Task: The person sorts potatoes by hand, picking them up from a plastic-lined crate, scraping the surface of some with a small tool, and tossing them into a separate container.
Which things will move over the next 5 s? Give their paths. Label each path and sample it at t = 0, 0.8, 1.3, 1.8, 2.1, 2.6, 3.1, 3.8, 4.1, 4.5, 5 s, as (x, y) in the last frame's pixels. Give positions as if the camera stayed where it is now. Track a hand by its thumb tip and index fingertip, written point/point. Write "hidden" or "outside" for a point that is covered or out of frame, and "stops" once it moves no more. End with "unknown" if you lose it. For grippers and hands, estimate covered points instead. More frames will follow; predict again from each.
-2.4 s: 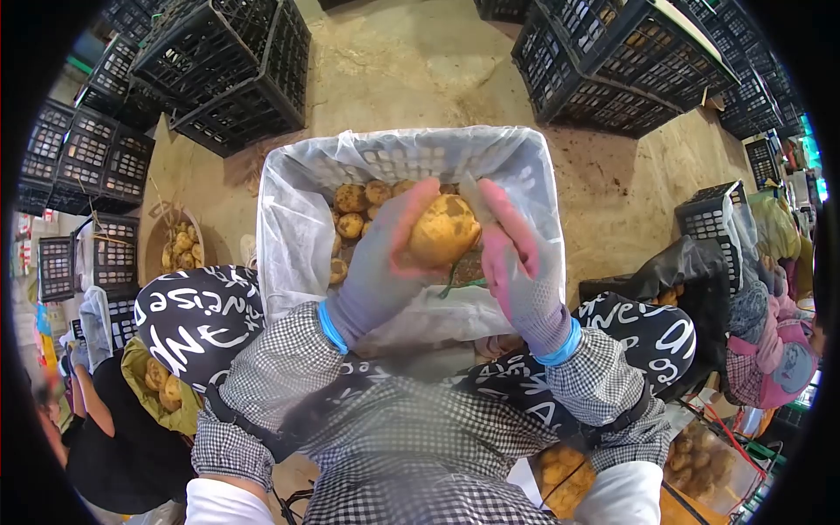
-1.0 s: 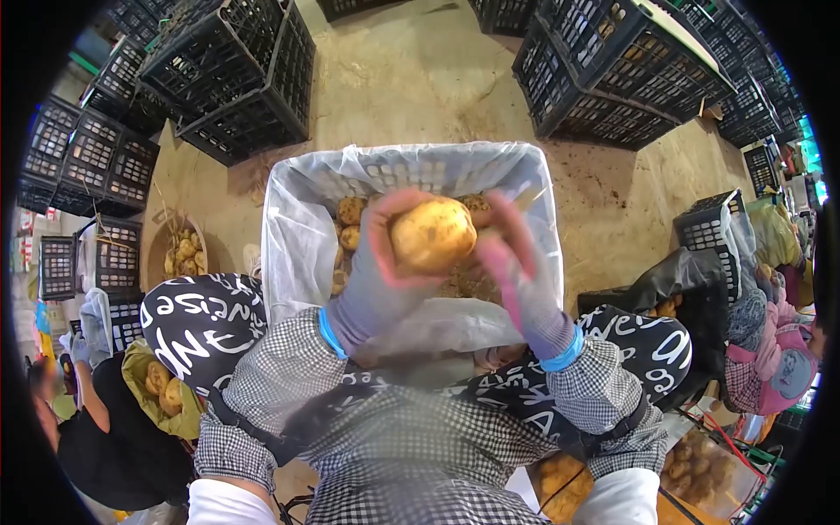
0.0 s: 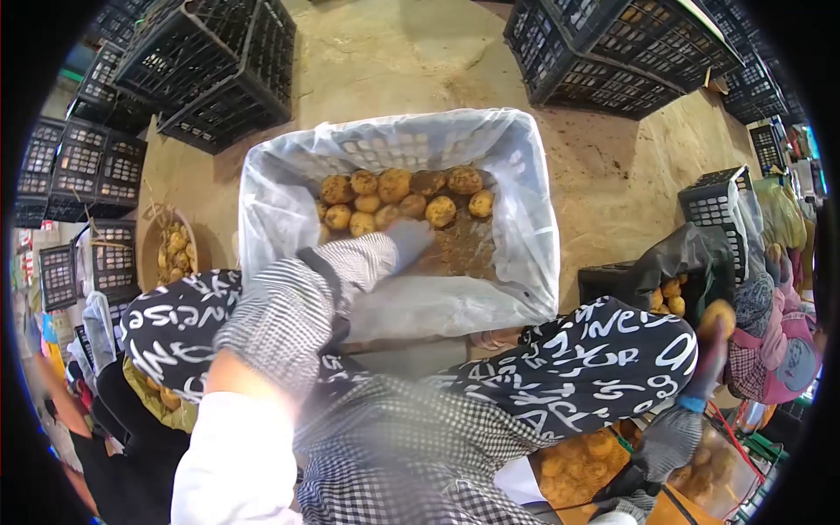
large oblong dirt-patched potato: hidden (388, 228) (401, 229) (417, 217) (411, 214) (407, 218) (403, 224) (394, 218) (395, 228) (385, 199) (440, 206)
small scraping knife with green cord: hidden hidden (420, 186) (455, 160) (465, 145) (457, 153) (448, 147) (419, 171) (424, 163) (468, 120) hidden
left hand: (414, 251)/(426, 236) (366, 220)/(378, 187) (360, 182)/(366, 204) (385, 225)/(401, 186) (383, 222)/(390, 174) (373, 204)/(380, 160) (358, 184)/(385, 179) (391, 239)/(389, 193) (356, 206)/(389, 185) (336, 172)/(397, 175) (395, 191)/(410, 159)
right hand: (718, 326)/(709, 312) (388, 271)/(412, 199) (396, 273)/(412, 198) (430, 211)/(441, 184) (461, 170)/(445, 164) (401, 268)/(437, 175) (401, 283)/(426, 178) (400, 258)/(418, 185) (400, 272)/(420, 185) (478, 185)/(473, 140) (484, 170)/(444, 173)

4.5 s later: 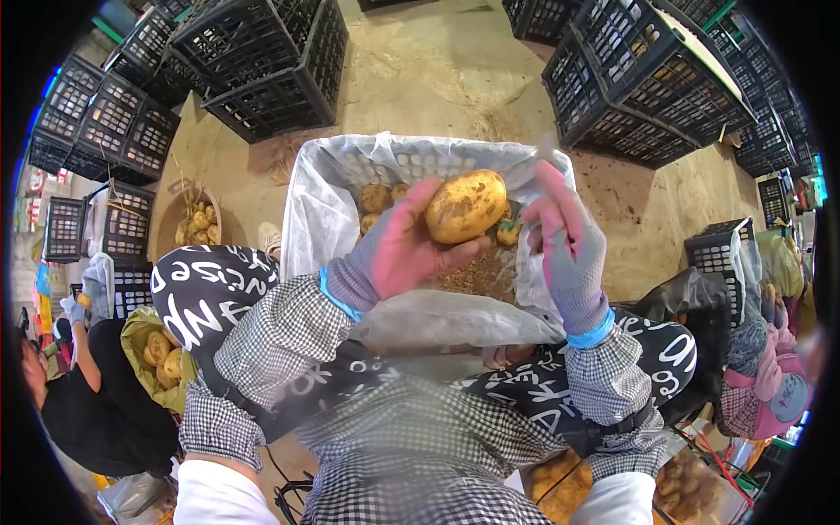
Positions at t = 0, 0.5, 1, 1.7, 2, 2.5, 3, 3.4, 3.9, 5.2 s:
large oblong dirt-patched potato: (466, 206) (505, 221) (768, 361) hidden hidden hidden hidden hidden hidden hidden
small yellow potato: (508, 232) hidden hidden (546, 222) (529, 255) (490, 267) (711, 355) hidden hidden hidden
round yellow potato: hidden hidden hidden hidden hidden hidden hidden (502, 236) (459, 248) (465, 236)
small scraping knife with green cord: (543, 155) hidden hidden hidden hidden hidden hidden hidden (487, 204) (468, 238)
left hand: (430, 175)/(476, 189) (484, 200)/(488, 177) (520, 247)/(526, 234) (546, 207)/(554, 199) (523, 281)/(540, 220) (519, 302)/(520, 244) (474, 249)/(483, 230) (507, 258)/(503, 218) (464, 244)/(455, 220) (445, 203)/(481, 222)
right hand: (546, 207)/(543, 171) (547, 196)/(508, 195) (778, 383)/(779, 358) (779, 336)/(783, 317) (540, 290)/(545, 234) (496, 295)/(505, 241) (709, 353)/(716, 345) (728, 300)/(728, 281) (460, 292)/(468, 220) (493, 264)/(487, 215)

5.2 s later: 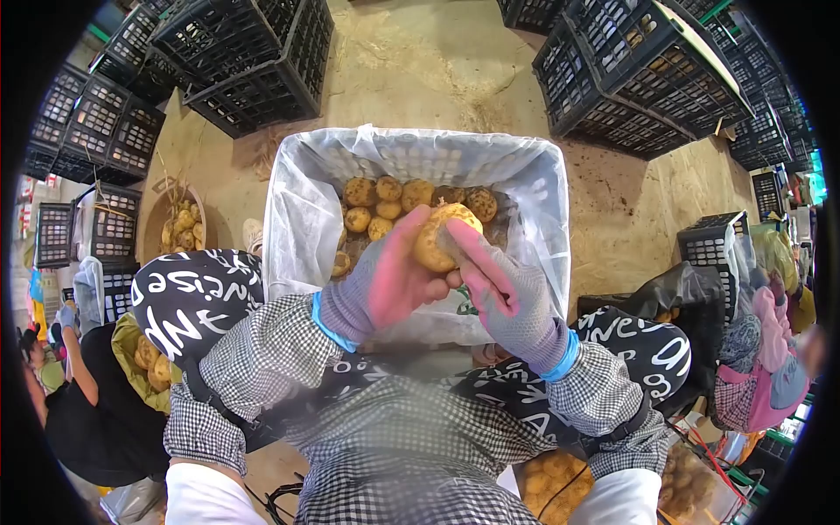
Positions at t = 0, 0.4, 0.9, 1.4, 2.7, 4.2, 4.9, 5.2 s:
round yellow potato: (446, 236) (448, 244) (452, 242) (467, 234) (426, 227) (702, 268) hidden hidden
large round yellow potato: (417, 194) (417, 194) (417, 194) (417, 194) (417, 194) (417, 194) (426, 200) (459, 225)
small scraping knife with green cord: (449, 240) (476, 219) (477, 219) (516, 198) (442, 358) hidden (669, 201) (524, 215)
left hand: (425, 202)/(464, 221) (427, 221)/(461, 243) (437, 209)/(462, 221) (468, 271)/(458, 190) (420, 203)/(433, 202) (428, 181)/(420, 179) (436, 206)/(410, 188) (459, 250)/(459, 186)
right hand: (476, 267)/(469, 215) (486, 255)/(475, 211) (471, 272)/(477, 217) (492, 263)/(478, 197) (453, 433)/(453, 405) (701, 273)/(703, 256) (655, 241)/(655, 215) (476, 276)/(489, 208)

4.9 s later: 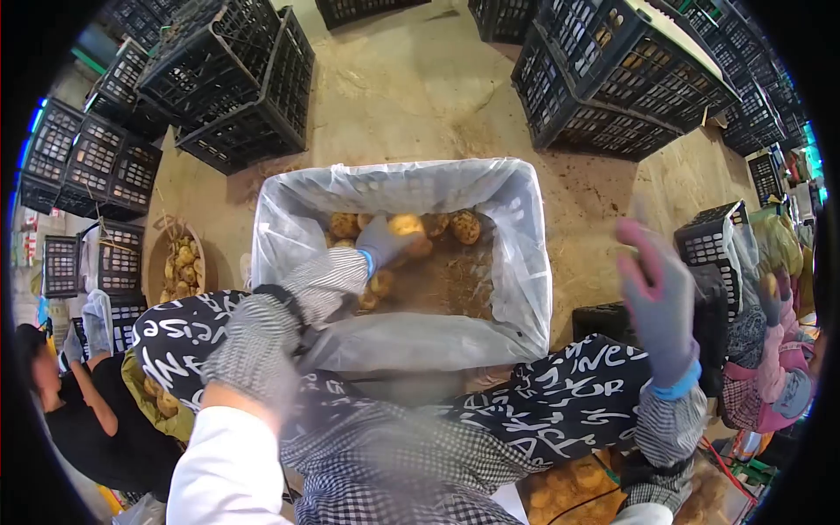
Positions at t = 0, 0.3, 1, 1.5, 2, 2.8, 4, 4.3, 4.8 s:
large round yellow potato: (406, 230) (401, 273) (371, 272) (391, 273) (380, 283) (380, 286) (394, 285) (400, 286) (432, 306)
small scraping knife with green cord: (638, 214) (476, 248) hidden hidden hidden hidden hidden hidden (445, 249)
left hand: (415, 236)/(390, 219) (404, 292)/(408, 226) (402, 306)/(385, 219) (411, 317)/(397, 225) (400, 312)/(399, 240) (372, 249)/(413, 256) (406, 327)/(398, 231) (406, 322)/(404, 235) (425, 341)/(444, 264)
right hand: (624, 260)/(624, 231) (432, 312)/(441, 244) (462, 268)/(464, 213) (442, 271)/(439, 238) (419, 305)/(418, 245) (414, 303)/(418, 242) (415, 319)/(435, 235) (418, 326)/(441, 234) (453, 279)/(445, 255)

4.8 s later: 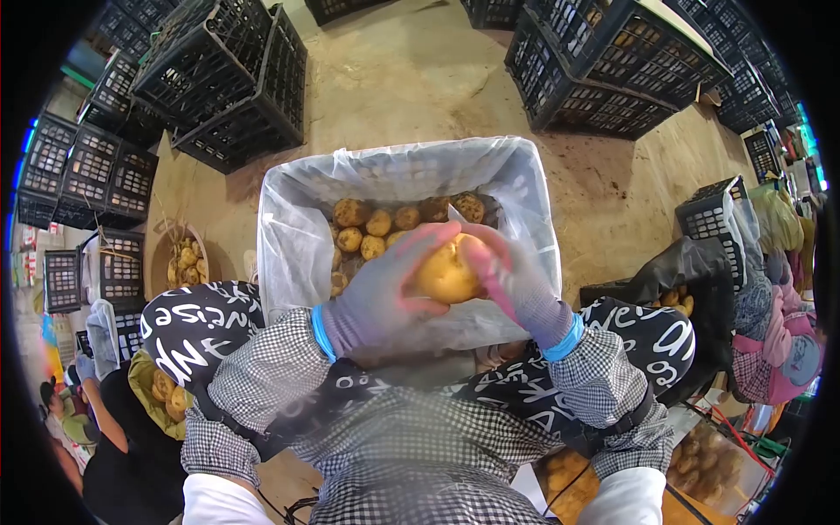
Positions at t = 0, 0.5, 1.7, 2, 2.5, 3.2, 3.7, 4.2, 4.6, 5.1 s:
large round yellow potato: (450, 268) (733, 298) hidden hidden hidden hidden hidden hidden hidden hidden
small scraping knife with green cord: (457, 217) hidden hidden (425, 199) (438, 196) (440, 196) (449, 198) (443, 202) (447, 202) (443, 210)
left hand: (442, 312)/(457, 231) (447, 224)/(441, 200) (422, 306)/(396, 202) (401, 248)/(391, 214) (392, 230)/(411, 219) (419, 271)/(404, 210) (391, 242)/(409, 215) (413, 269)/(418, 226) (393, 251)/(414, 222) (423, 285)/(417, 214)
right hand: (468, 242)/(456, 225) (747, 309)/(732, 290) (422, 242)/(435, 201) (403, 289)/(414, 214) (409, 294)/(425, 215) (414, 293)/(424, 212) (417, 311)/(434, 218) (413, 320)/(412, 222) (417, 306)/(429, 224) (487, 222)/(484, 166)

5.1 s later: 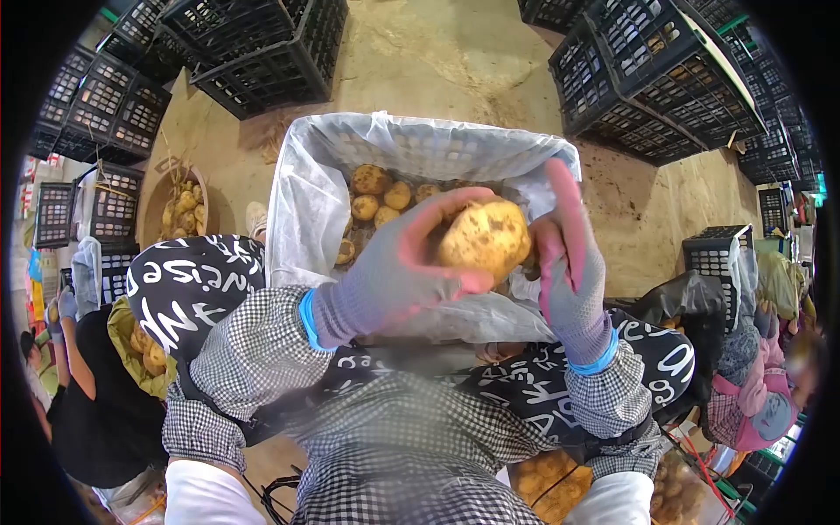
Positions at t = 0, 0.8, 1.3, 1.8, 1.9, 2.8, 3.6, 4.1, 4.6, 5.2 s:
large speckled yellow potato: (484, 241) (472, 236) (468, 235) (467, 237) (467, 237) (465, 234) (477, 254) (64, 315) hidden hidden
small scraping knife with green cord: (512, 202) (506, 216) (497, 219) (515, 205) (518, 205) (540, 199) (504, 199) hidden hidden hidden
left hand: (494, 281)/(482, 200) (485, 273)/(481, 197) (469, 238)/(463, 206) (432, 199)/(480, 217) (432, 199)/(479, 218) (445, 197)/(474, 207) (467, 292)/(487, 219) (79, 323)/(54, 309) (122, 310)/(117, 300) (378, 186)/(366, 177)
right hand: (554, 225)/(562, 167) (519, 245)/(510, 199) (513, 251)/(508, 206) (534, 230)/(523, 188) (535, 231)/(522, 192) (546, 224)/(542, 187) (524, 220)/(488, 214) (519, 203)/(508, 190) (526, 210)/(520, 188) (547, 267)/(535, 231)

